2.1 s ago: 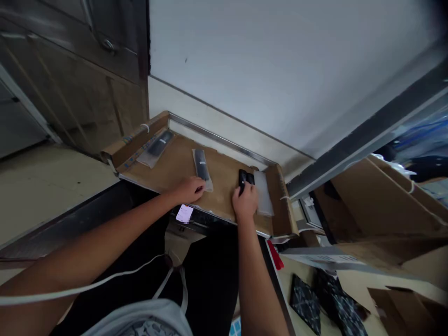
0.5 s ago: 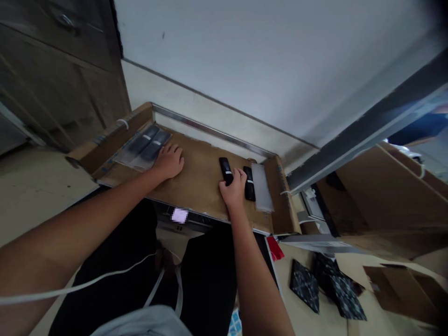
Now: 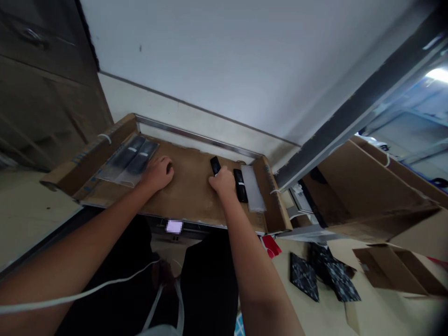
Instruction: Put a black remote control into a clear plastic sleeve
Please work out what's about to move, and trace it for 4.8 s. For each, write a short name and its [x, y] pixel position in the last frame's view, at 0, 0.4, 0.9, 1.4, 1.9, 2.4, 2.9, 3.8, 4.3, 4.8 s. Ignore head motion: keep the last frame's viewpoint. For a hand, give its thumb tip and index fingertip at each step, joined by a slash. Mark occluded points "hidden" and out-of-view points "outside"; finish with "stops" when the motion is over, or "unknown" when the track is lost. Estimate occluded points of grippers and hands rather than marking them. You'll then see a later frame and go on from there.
black remote control: [218, 175] [259, 203] [251, 197] [266, 183] [194, 181] [181, 238] [185, 229] [180, 228] [184, 227] [186, 226]
clear plastic sleeve: [253, 188] [253, 188] [251, 183] [254, 180] [214, 174] [212, 177] [214, 176] [214, 175] [215, 175] [196, 161]
left hand: [171, 168]/[173, 165] [174, 168]/[175, 165] [174, 168]/[175, 165] [174, 168]/[176, 166] [183, 184]/[188, 170] [190, 187]/[195, 182] [195, 184]/[196, 185] [194, 183]/[196, 185] [194, 182]/[195, 184] [185, 172]/[187, 171]
right hand: [214, 178]/[221, 172] [264, 211]/[263, 203] [256, 203]/[254, 199] [261, 189]/[264, 182] [191, 183]/[191, 174] [182, 246]/[177, 233] [182, 233]/[178, 225] [177, 234]/[174, 223] [181, 229]/[179, 222] [182, 229]/[179, 222]

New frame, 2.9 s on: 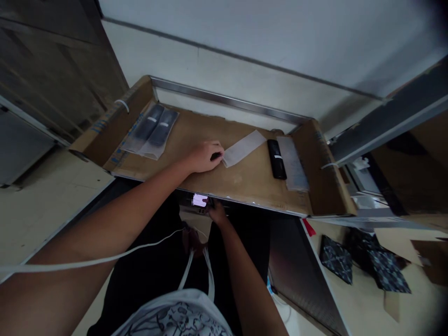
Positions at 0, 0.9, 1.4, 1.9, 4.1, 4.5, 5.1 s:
black remote control: [211, 204] [206, 203] [210, 202] [211, 201] [208, 202] [210, 202] [223, 192]
clear plastic sleeve: [244, 148] [244, 147] [244, 147] [222, 131] [221, 135] stops
left hand: [222, 156]/[223, 158] [221, 156]/[223, 158] [221, 155]/[222, 157] [210, 142]/[212, 141] [218, 154]/[220, 155] stops

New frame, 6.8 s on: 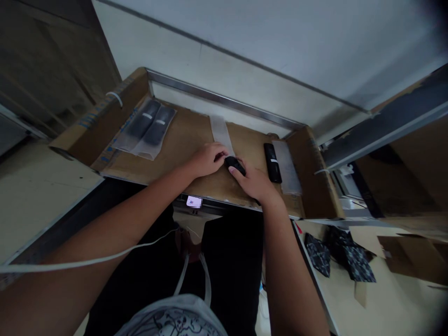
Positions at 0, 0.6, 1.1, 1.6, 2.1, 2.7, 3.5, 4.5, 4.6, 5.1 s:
black remote control: [240, 170] [239, 173] [239, 172] [237, 169] [230, 163] [230, 164] [229, 163] [229, 156] stops
clear plastic sleeve: [221, 136] [204, 132] [210, 132] [210, 130] [205, 131] [207, 133] [211, 134] [218, 129] [217, 128] [223, 130]
right hand: [231, 168]/[234, 158] [226, 161]/[233, 153] [225, 164]/[233, 153] [226, 161]/[235, 154] [222, 162]/[225, 153] [223, 163]/[229, 157] [225, 170]/[230, 158] [228, 156]/[230, 150] [227, 161]/[230, 151] [223, 175]/[231, 158]

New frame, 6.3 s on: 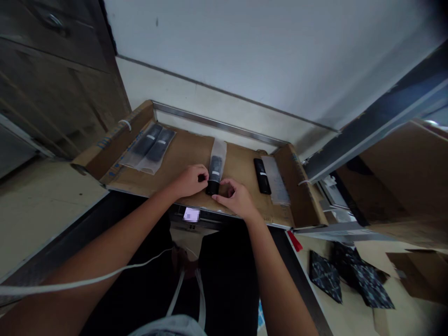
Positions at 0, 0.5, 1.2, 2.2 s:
black remote control: [215, 175] [214, 170] [211, 156] [211, 156]
right hand: [214, 197]/[220, 186] [211, 190]/[217, 178] [214, 191]/[217, 187] [191, 227]/[190, 212]

